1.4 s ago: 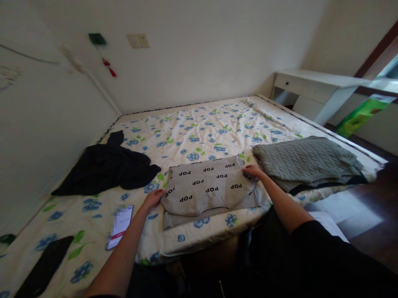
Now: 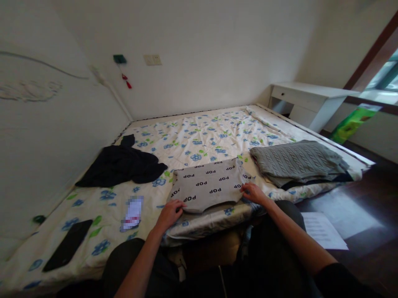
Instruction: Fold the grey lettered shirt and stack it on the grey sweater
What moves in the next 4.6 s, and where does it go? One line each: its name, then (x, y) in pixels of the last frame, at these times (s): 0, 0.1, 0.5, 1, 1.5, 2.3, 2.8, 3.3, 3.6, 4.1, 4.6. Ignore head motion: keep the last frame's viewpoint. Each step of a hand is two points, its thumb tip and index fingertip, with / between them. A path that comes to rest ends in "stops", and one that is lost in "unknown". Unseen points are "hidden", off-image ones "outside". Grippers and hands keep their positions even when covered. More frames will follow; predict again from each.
left hand: (181, 209)/(187, 208) (180, 212)/(187, 210) (175, 191)/(175, 185) (181, 169)/(177, 167) (190, 173)/(191, 167) (187, 174)/(188, 168) (188, 174)/(188, 167) (190, 173)/(188, 168) (199, 168)/(198, 162) (183, 172)/(180, 168) (183, 172)/(180, 168)
right hand: (244, 194)/(241, 193) (244, 196)/(241, 196) (241, 182)/(238, 178) (232, 185)/(233, 176) (231, 185)/(231, 176) (196, 172)/(198, 165) (225, 164)/(227, 159) (229, 163)/(230, 159) (228, 163)/(230, 158) (228, 162)/(229, 158) (186, 171)/(188, 165)

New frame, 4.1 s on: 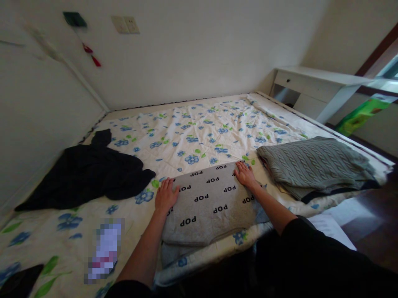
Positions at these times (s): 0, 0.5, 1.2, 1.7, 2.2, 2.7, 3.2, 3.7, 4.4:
grey shirt with POP lettering: (208, 204) (213, 205) (209, 203) (209, 199) (208, 203) (206, 230) (325, 145) (310, 169) (310, 169)
left hand: (177, 186)/(172, 179) (177, 186)/(172, 179) (178, 185)/(173, 179) (162, 215)/(159, 211) (165, 249)/(166, 247) (148, 280)/(160, 259) (272, 164)/(270, 161) (172, 237)/(177, 228) (155, 218)/(158, 216)
right hand: (236, 170)/(237, 163) (182, 186)/(184, 176) (234, 170)/(237, 162) (257, 189)/(258, 191) (265, 203)/(263, 203) (294, 226)/(285, 226) outside unknown

